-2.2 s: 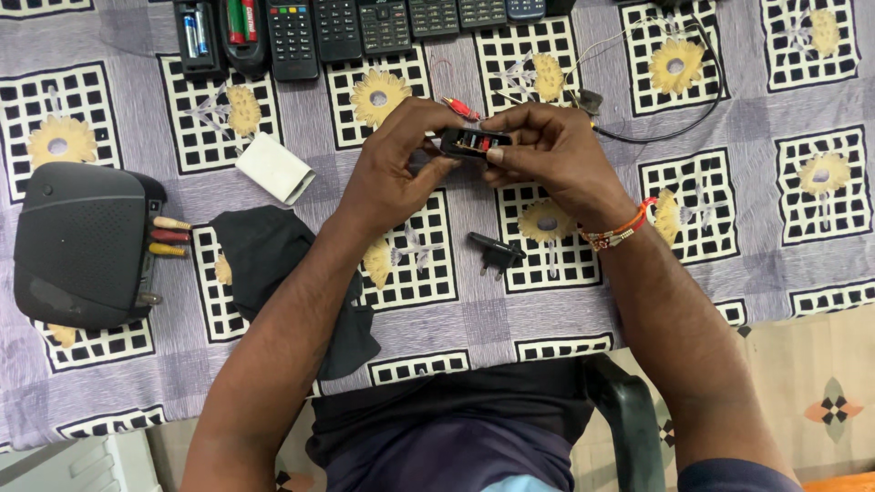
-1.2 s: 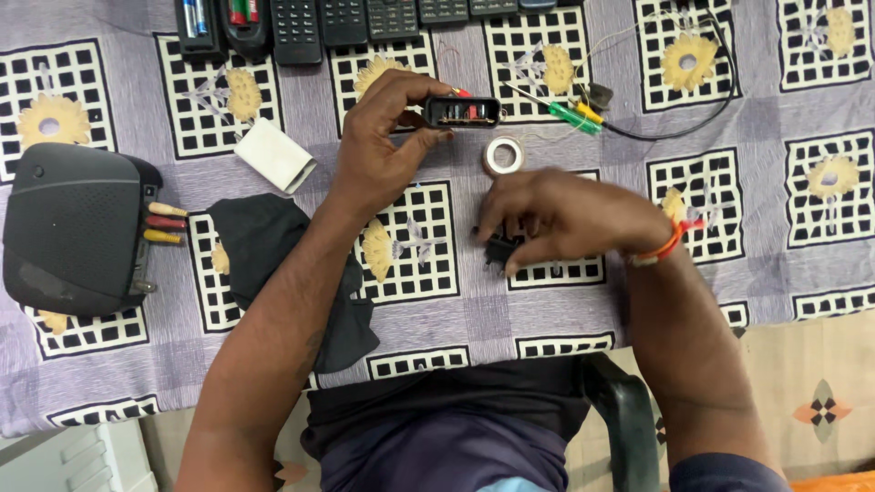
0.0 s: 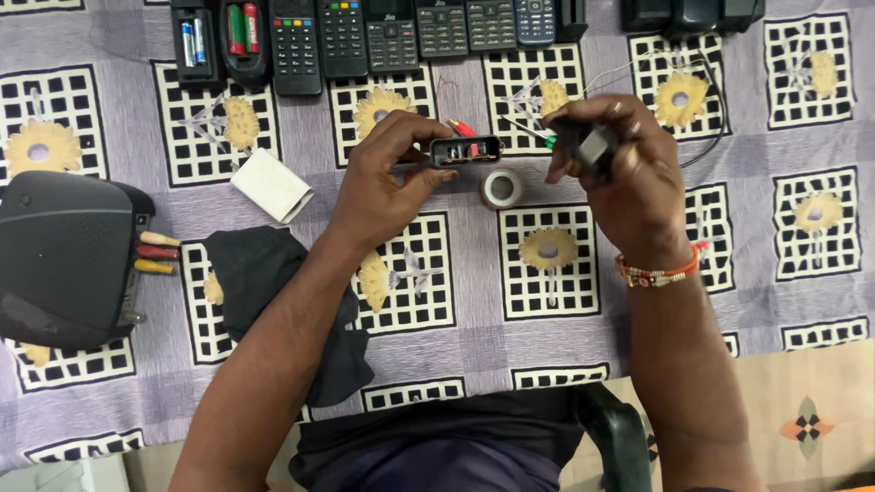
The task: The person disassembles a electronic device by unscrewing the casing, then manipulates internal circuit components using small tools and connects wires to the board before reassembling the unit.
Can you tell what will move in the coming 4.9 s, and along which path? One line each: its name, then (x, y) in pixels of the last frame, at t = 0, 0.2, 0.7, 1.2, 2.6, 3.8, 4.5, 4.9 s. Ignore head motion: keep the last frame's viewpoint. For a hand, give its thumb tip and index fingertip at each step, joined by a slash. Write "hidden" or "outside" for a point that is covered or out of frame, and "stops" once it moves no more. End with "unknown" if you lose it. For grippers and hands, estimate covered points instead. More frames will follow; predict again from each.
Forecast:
black charger housing with circuit board: (465, 152) (467, 152) (472, 160) (475, 168) (480, 171) (479, 163) (484, 167) (487, 164)
black two-pin charger plug cover: (585, 145) (591, 125) (557, 134) (501, 158) (486, 163) (488, 150) (492, 150) (498, 144)
left hand: (451, 173)/(448, 138) (451, 176)/(449, 140) (457, 185)/(457, 147) (465, 192)/(468, 152) (473, 188)/(472, 151) (467, 167)/(472, 132) (470, 167)/(475, 135) (471, 171)/(477, 126)
right hand: (615, 150)/(577, 124) (639, 109)/(572, 110) (599, 117)/(561, 112) (524, 159)/(514, 137) (502, 158)/(493, 140) (509, 145)/(509, 139) (512, 143)/(506, 134) (519, 134)/(512, 133)

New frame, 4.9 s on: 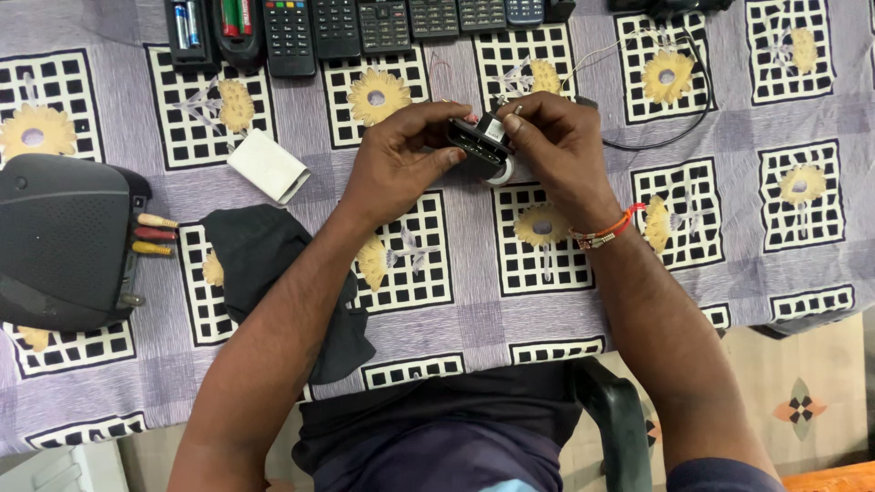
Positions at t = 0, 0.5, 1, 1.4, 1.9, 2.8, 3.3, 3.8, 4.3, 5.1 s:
right hand: (507, 121)/(500, 121) (505, 133)/(501, 119) (517, 129)/(512, 122) (517, 135)/(511, 121) (513, 139)/(510, 123) (499, 143)/(502, 125) (501, 142)/(504, 124) (511, 129)/(506, 121) (511, 131)/(506, 119) (513, 118)/(506, 118)

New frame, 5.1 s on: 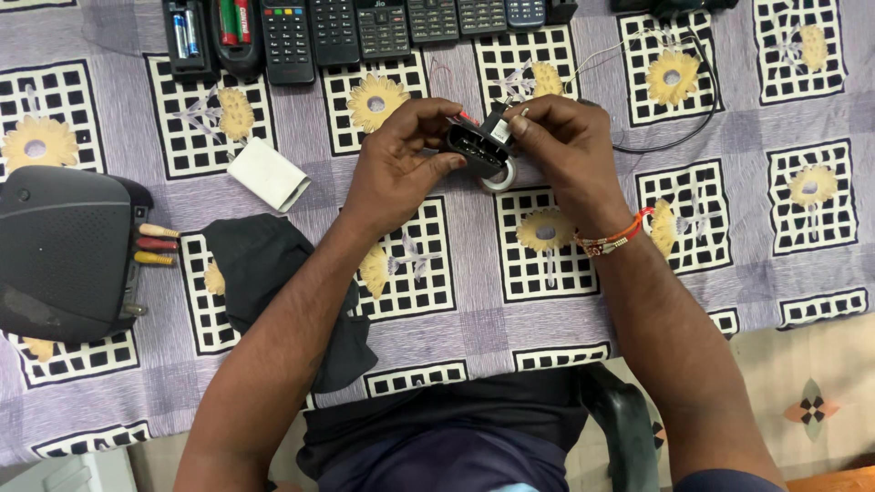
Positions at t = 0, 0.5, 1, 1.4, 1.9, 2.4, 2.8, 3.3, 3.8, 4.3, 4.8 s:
black charger housing with circuit board: (477, 150) (483, 163) (481, 165) (482, 170) (480, 163) (475, 153) (475, 158) (473, 147) (472, 146) (473, 148) (481, 154)
black two-pin charger plug cover: (495, 128) (522, 127) (497, 147) (523, 126) (508, 126) (493, 143) (482, 145) (547, 110) (548, 107) (562, 129) (555, 135)
left hand: (459, 159)/(458, 110) (455, 167)/(459, 145) (439, 168)/(460, 158) (450, 174)/(462, 177) (448, 170)/(456, 172) (433, 160)/(455, 151) (429, 165)/(454, 148) (423, 168)/(451, 148) (429, 161)/(448, 148) (424, 164)/(449, 150) (428, 168)/(455, 155)
right hand: (512, 122)/(506, 121) (548, 118)/(544, 108) (527, 142)/(527, 128) (549, 121)/(543, 112) (536, 128)/(535, 114) (525, 146)/(530, 130) (508, 151)/(516, 133) (570, 112)/(576, 112) (587, 103)/(585, 108) (604, 98)/(568, 96) (586, 104)/(558, 107)

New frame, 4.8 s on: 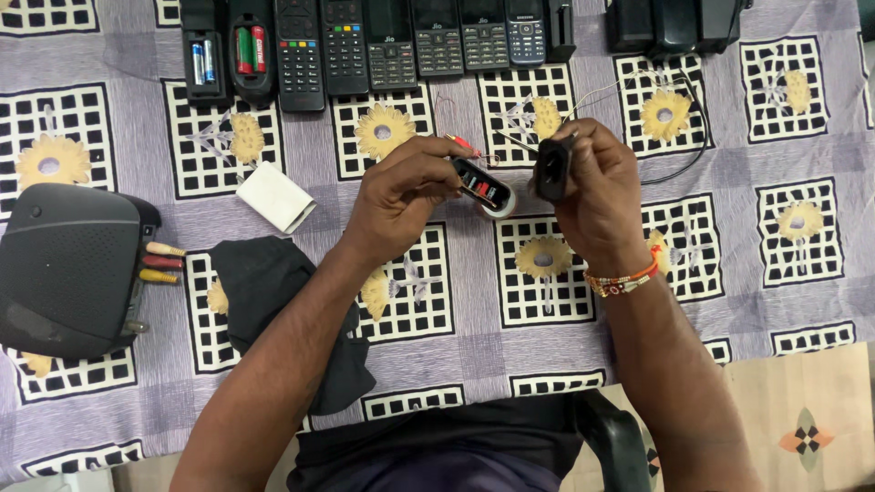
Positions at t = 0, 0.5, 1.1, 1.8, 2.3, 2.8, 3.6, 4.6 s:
black charger housing with circuit board: (481, 184) (481, 185) (478, 188) (477, 186) (466, 172) (469, 175) (474, 173) (476, 167)
black two-pin charger plug cover: (552, 169) (516, 171) (485, 179) (482, 178) (463, 146) (464, 147) stops
left hand: (429, 195)/(456, 185) (448, 191)/(452, 170) (451, 192)/(455, 150) (455, 194)/(475, 157) (445, 170)/(448, 144) (449, 172)/(447, 147) (463, 196)/(465, 150) (458, 188)/(445, 127)
right hand: (582, 142)/(556, 144) (527, 175)/(526, 153) (490, 191)/(496, 166) (481, 193)/(485, 167) (481, 201)/(490, 155) (481, 197)/(495, 159) (485, 195)/(497, 150) (480, 187)/(494, 153)

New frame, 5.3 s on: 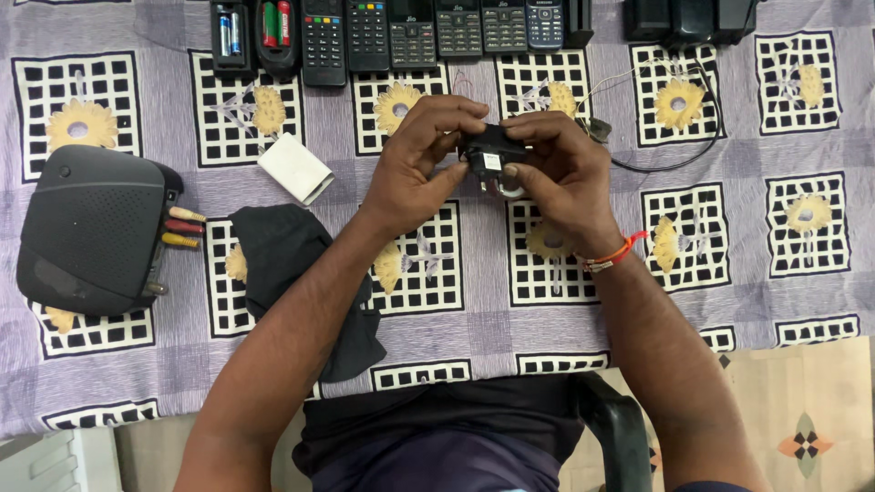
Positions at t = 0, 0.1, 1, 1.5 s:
black two-pin charger plug cover: (488, 163) (491, 162) (475, 178) (474, 163)
left hand: (466, 168)/(478, 128) (466, 168)/(479, 118) (478, 170)/(482, 130) (444, 114)/(448, 75)

